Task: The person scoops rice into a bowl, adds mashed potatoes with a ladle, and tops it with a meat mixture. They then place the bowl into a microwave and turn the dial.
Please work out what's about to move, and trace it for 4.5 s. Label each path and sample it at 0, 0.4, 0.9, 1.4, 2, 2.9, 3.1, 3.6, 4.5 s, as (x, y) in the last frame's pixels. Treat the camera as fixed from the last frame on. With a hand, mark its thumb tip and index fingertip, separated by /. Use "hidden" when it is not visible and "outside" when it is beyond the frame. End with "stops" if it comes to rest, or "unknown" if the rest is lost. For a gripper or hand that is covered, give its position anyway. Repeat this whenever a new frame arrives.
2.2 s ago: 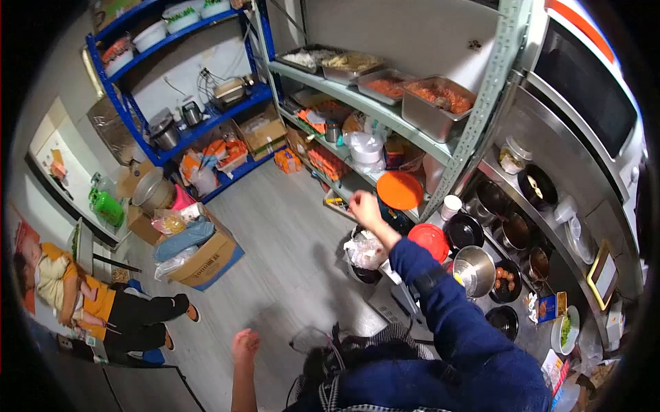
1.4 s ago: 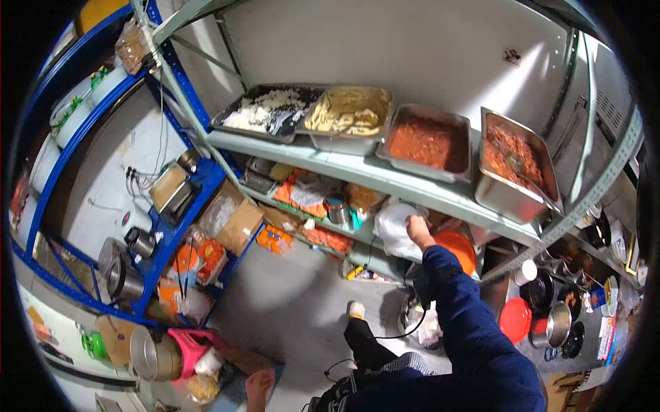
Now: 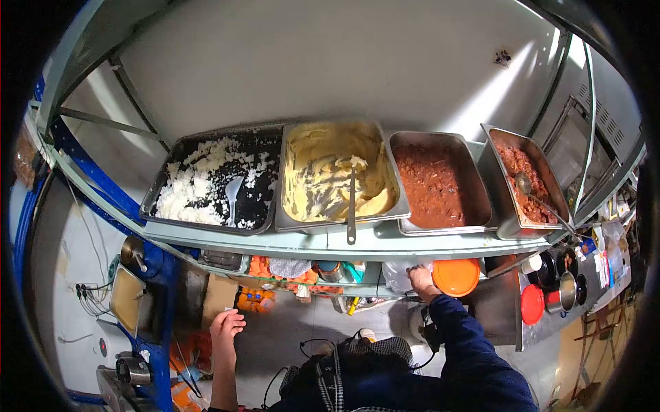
white plastic bowl: (404, 273) (401, 274) (293, 327) (155, 293) (132, 222) (135, 220) (143, 216) (145, 203) (153, 190)
translucent plastic rice paddle: (233, 194) (233, 194) (233, 194) (227, 194) (225, 170) hidden hidden (212, 176) (240, 164)
left hand: (230, 317)/(236, 312) (268, 319)/(274, 316) (267, 332)/(279, 319) (133, 308)/(143, 294) (112, 242)/(122, 232) (118, 240)/(124, 233) (124, 238)/(132, 231) (123, 218)/(133, 211) (129, 199)/(138, 199)
right hand: (412, 275)/(410, 274) (417, 272)/(418, 267) (309, 357)/(306, 349) (210, 212)/(215, 199) (213, 186)/(219, 186) (199, 182)/(198, 177) (194, 185)/(198, 185) (194, 174)/(196, 174) (220, 156)/(225, 159)

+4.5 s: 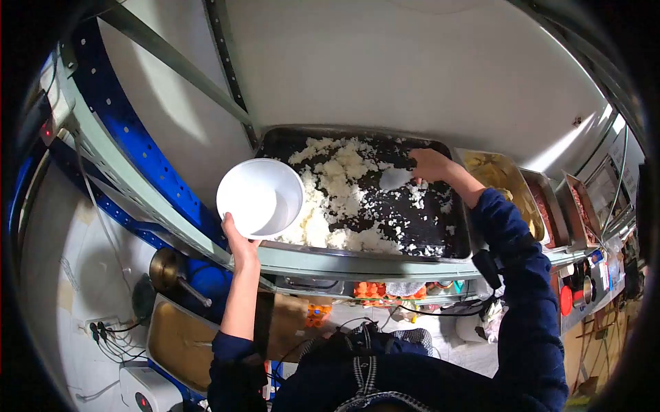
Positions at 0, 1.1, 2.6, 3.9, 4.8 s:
white plastic bowl: (261, 199) (311, 155) (268, 180) (277, 182) (255, 182)
translucent plastic rice paddle: (398, 178) (339, 131) (407, 208) (389, 182) (323, 151)
left hand: (226, 213)/(232, 211) (289, 151)/(277, 156) (240, 203)/(242, 197) (241, 198)/(254, 193) (230, 201)/(226, 199)
right hand: (414, 170)/(415, 175) (367, 141)/(365, 138) (426, 196)/(428, 199) (406, 172)/(407, 173) (332, 151)/(335, 157)

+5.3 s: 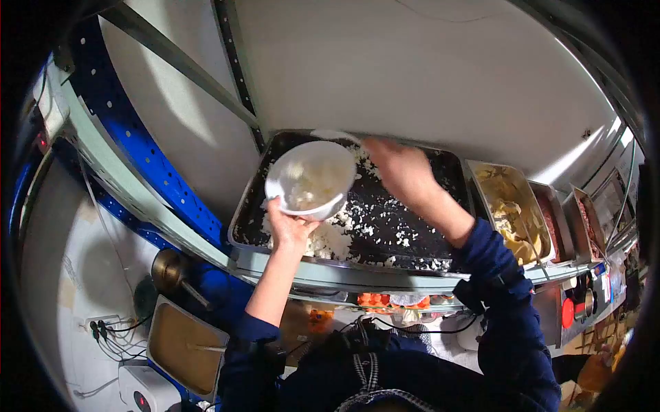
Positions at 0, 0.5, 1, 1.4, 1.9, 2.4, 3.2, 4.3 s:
white plastic bowl: (310, 181) (259, 195) (258, 202) (257, 207) (314, 202) (315, 206) (249, 213) (299, 208)
translucent plastic rice paddle: (338, 136) (324, 231) (399, 233) (341, 236) (324, 200) (340, 198) (386, 215) (319, 190)
left hand: (276, 194)/(292, 187) (230, 225)/(236, 207) unknown
right hand: (380, 159)/(369, 143) (351, 236)/(334, 232) (417, 221)/(417, 225) (357, 232)/(352, 236) (356, 210)/(333, 186) (381, 214)/(356, 195) (407, 205)/(403, 204) (359, 217)/(338, 187)

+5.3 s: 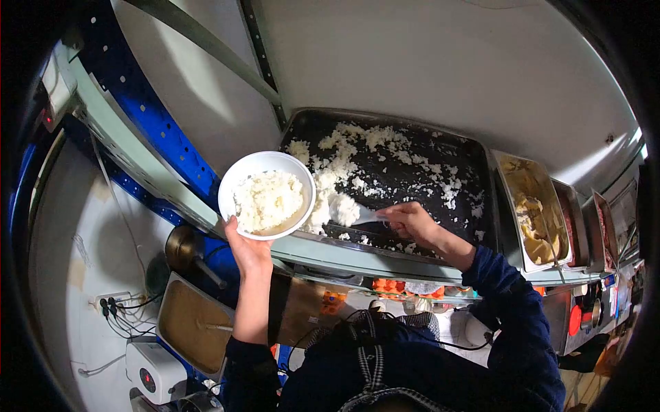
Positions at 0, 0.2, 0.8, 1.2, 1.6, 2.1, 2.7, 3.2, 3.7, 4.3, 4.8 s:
white plastic bowl: (267, 196) (281, 192) (313, 188) (269, 201) (274, 194) (303, 185) (310, 186) (270, 206) (263, 217) (268, 201) (308, 180)
translucent plastic rice paddle: (356, 214) (369, 185) (332, 193) (375, 171) (333, 164) (302, 173) (336, 196) (399, 194) (333, 160) (338, 141) (339, 124)
left hand: (230, 217)/(240, 201) (244, 211)/(252, 197) (272, 208)/(284, 191) (230, 225)/(245, 206) (235, 218)/(248, 202) (265, 203)/(280, 190) (266, 207)/(278, 188) (224, 224)/(246, 203) (216, 239)/(234, 218) (224, 219)/(244, 201) (271, 190)/(274, 184)
right hand: (387, 211)/(378, 216) (404, 188)/(393, 190) (374, 198)/(359, 187) (392, 168)/(399, 170) (343, 158)/(343, 163) (354, 190)/(329, 170) (396, 230)/(363, 204) (422, 189)/(419, 191) (345, 161)/(346, 168) (351, 142)/(352, 147) (370, 135)/(362, 126)

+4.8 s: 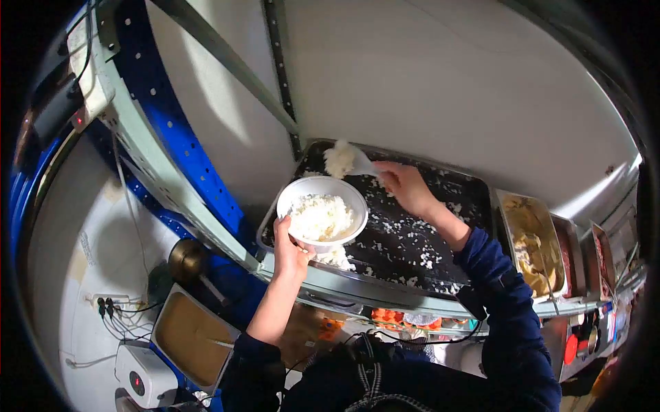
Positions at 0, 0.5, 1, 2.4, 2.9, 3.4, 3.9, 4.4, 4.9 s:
white plastic bowl: (322, 212) (338, 212) (341, 219) (494, 235) (534, 241) (539, 246) (541, 247) stops
translucent plastic rice paddle: (356, 163) (359, 225) (381, 204) hidden (417, 242) stops
long-handled metal ladle: (541, 266) (541, 266) (541, 266) (554, 270) (574, 249) (581, 283) (571, 286) (563, 285) (563, 290)
left hand: (287, 219)/(289, 213) (297, 223)/(310, 205) (302, 233)/(310, 214) (477, 271)/(467, 238) (526, 273)/(513, 247) (527, 277)/(516, 252) (531, 274)/(514, 253) stops
right hand: (383, 174)/(376, 166) (399, 267)/(378, 236) (425, 262)/(410, 225) (559, 306)/(562, 288) (590, 270)/(590, 270) (587, 309)/(588, 308) (584, 293)/(579, 297) (574, 291)/(568, 290) (581, 299)/(574, 294)

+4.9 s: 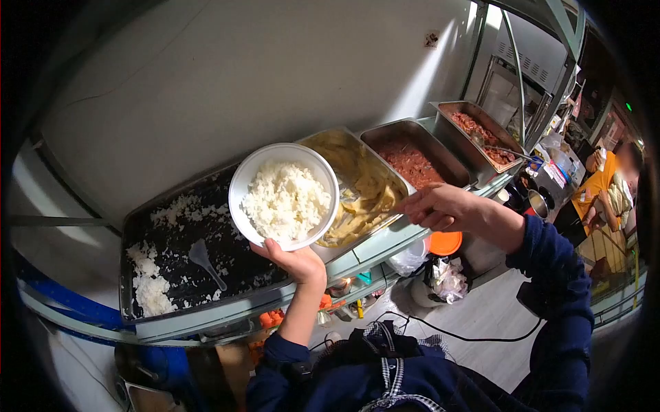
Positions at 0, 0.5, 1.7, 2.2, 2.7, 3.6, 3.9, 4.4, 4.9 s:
white plastic bowl: (284, 197) (285, 195) (312, 174) (316, 171) (316, 178) (313, 185) (304, 183) stops
long-handled metal ladle: (374, 216) (393, 158) (358, 158) (353, 162) (393, 139) (364, 131) (357, 187) (369, 132) (340, 186)
left hand: (266, 242)/(248, 222) (259, 224)/(250, 212) (284, 200)/(281, 192) (287, 195)/(284, 188) (294, 206)/(280, 186) (293, 220)/(276, 192) (279, 217)/(269, 193) (278, 212)/(273, 192) (272, 206)/(270, 194)
right hand: (412, 211)/(397, 211) (434, 206)/(430, 194) (406, 216)/(398, 201) (411, 209)/(401, 191) (480, 192)/(464, 175) (475, 173)/(454, 161) (468, 215)/(446, 201) (500, 192)/(475, 169) (476, 205)/(449, 193)

